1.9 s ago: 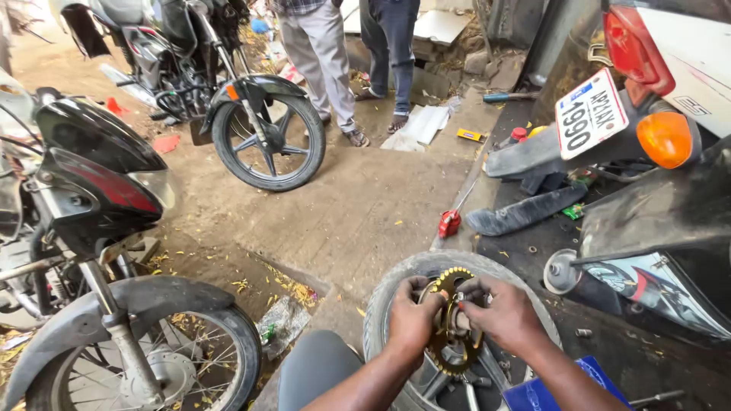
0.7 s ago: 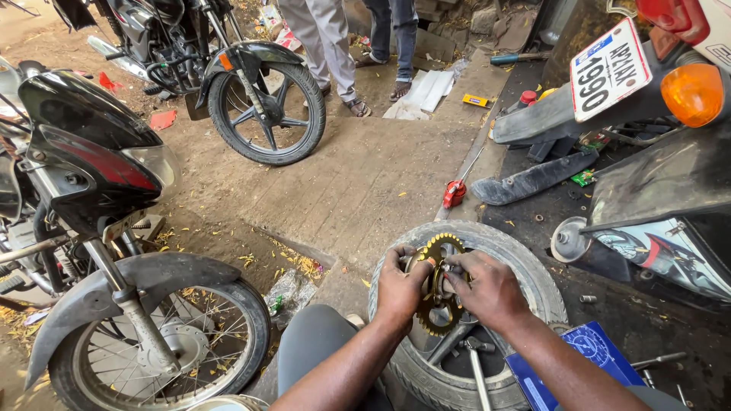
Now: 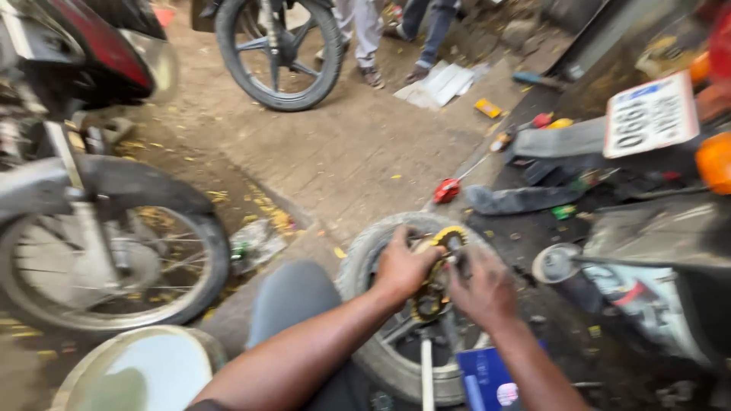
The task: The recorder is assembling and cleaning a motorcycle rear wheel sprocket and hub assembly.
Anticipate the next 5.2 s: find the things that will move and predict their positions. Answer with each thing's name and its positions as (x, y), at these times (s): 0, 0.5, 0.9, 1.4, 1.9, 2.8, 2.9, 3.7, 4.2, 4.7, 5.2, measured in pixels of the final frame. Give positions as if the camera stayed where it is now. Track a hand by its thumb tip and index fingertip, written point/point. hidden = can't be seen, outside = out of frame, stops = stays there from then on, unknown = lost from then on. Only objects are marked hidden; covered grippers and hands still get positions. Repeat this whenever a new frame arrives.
gold sprocket with hub assembly: (437, 274) (433, 271) (436, 269) (437, 268) (433, 266) (423, 249) (424, 248) (422, 246) (421, 250) stops
left hand: (439, 250)/(417, 236) (432, 248)/(418, 233) (434, 247)/(419, 233) (434, 248)/(420, 234) (429, 245)/(415, 231) (416, 229)/(398, 220) (417, 229)/(398, 220) (418, 229)/(398, 221) (417, 231)/(398, 223) stops
right hand: (450, 264)/(463, 258) (443, 264)/(454, 249) (445, 258)/(457, 252) (448, 262)/(462, 255) (452, 260)/(460, 252) (434, 278)/(441, 267) (432, 276)/(436, 261) (430, 272)/(431, 255) (426, 269)/(432, 257) stops

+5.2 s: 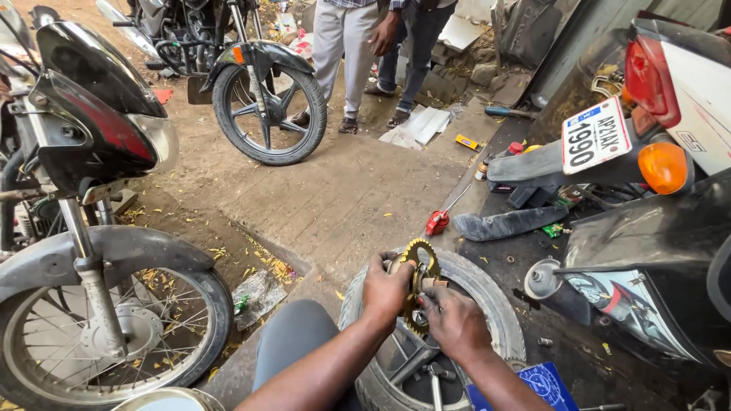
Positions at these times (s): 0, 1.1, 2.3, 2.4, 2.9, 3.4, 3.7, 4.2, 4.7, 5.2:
right hand: (423, 300)/(428, 290) (420, 302)/(424, 289) (421, 293)/(427, 289) (421, 292)/(428, 288) (423, 293)/(429, 292) (424, 290)/(427, 282) (421, 287)/(430, 291) (423, 285)/(432, 290) (423, 295)/(426, 286) (422, 295)/(429, 290)

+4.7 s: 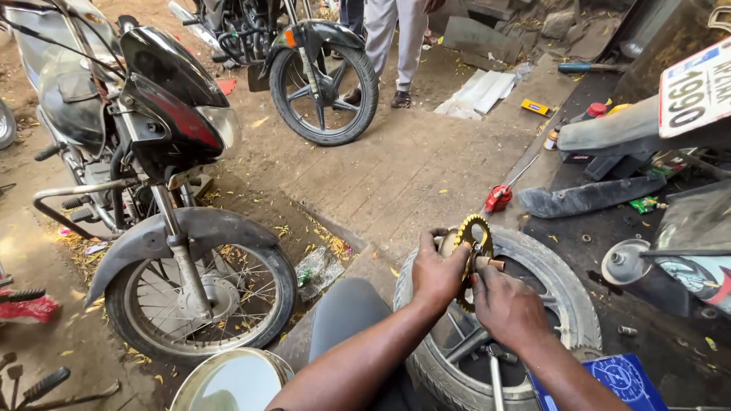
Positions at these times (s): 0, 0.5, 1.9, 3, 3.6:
gold sprocket with hub assembly: (472, 260) (470, 260) (465, 257) (463, 258) (454, 255)
left hand: (467, 246)/(442, 234) (466, 243)/(442, 233) (464, 244)/(438, 228) (462, 244)/(438, 232) (438, 237)/(426, 224)
right hand: (477, 280)/(480, 270) (475, 279)/(483, 274) (473, 283)/(472, 264) (468, 277)/(472, 267) (537, 348)/(531, 337)

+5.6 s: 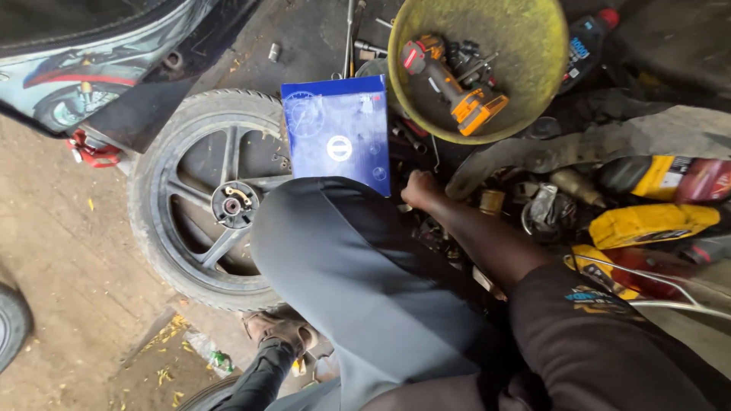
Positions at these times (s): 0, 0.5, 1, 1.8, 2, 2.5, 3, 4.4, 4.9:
silver ring spanner: hidden hidden (386, 168) outside outside outside outside outside outside
right hand: (404, 187)/(413, 185) (422, 159)/(426, 160) (418, 212)/(400, 206) outside outside outside outside outside outside

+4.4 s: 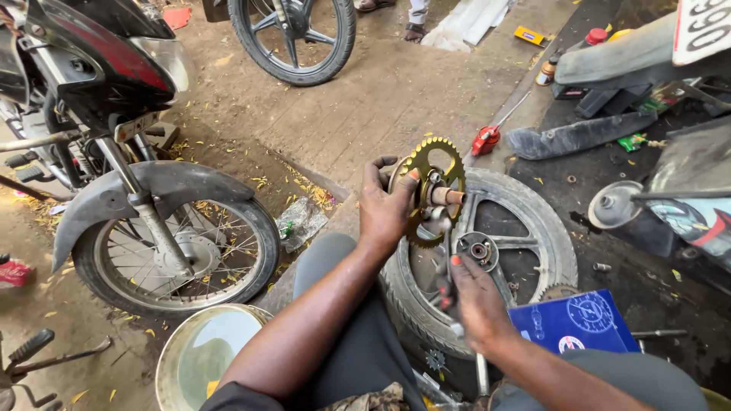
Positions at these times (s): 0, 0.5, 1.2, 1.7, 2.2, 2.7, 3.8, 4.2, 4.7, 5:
gold sprocket with hub assembly: (431, 192) (442, 212) (447, 205) (431, 185) (448, 209) (446, 210) (441, 232) (446, 233) (447, 238) (442, 249)
silver ring spanner: (450, 272) (476, 237) (466, 249) (455, 258) (474, 235) (461, 251) (518, 215) (501, 234) (523, 225) (527, 215)
left hand: (413, 175)/(394, 161) (417, 191)/(410, 169) (419, 176)/(420, 186) (397, 165)/(402, 176) (420, 177)/(422, 194) (417, 174)/(420, 195) (436, 206)/(423, 200) (438, 200)/(429, 202) (442, 206)/(435, 200) (444, 217)/(434, 212)
right hand: (454, 262)/(440, 271) (482, 239)/(484, 232) (467, 248)/(468, 263) (466, 259)/(451, 273) (479, 234)/(483, 235) (459, 258)/(461, 276) (506, 229)/(494, 218) (492, 237)/(484, 232) (494, 238)/(500, 226) (493, 237)/(495, 216)

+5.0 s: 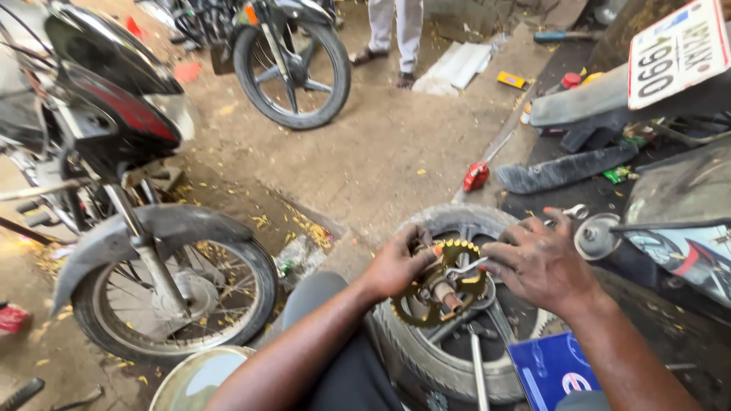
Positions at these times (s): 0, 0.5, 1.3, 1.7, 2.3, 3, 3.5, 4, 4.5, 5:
gold sprocket with hub assembly: (439, 283) (440, 269) (455, 270) (445, 268) (451, 273) (442, 302) (440, 306) (450, 276) (445, 291) (440, 285)
silver ring spanner: (514, 245) (474, 281) (499, 243) (520, 253) (496, 284) (528, 268) (525, 257) (495, 293) (530, 255) (523, 259)
left hand: (438, 252)/(429, 248) (426, 234)/(419, 236) (439, 247)/(440, 228) (436, 241)/(432, 231) (438, 245)/(433, 248) (453, 275)/(440, 272) (452, 278)/(441, 272) (437, 250)/(435, 247) (451, 264)/(437, 266) (443, 255)/(429, 260)
right hand: (484, 268)/(485, 248) (473, 277)/(467, 295) (488, 244)/(476, 244) (501, 251)/(491, 244) (489, 280)/(486, 267) (493, 298)/(485, 281) (489, 295)/(479, 279) (480, 291)/(480, 282) (486, 293)/(484, 277) (478, 286)/(479, 271)

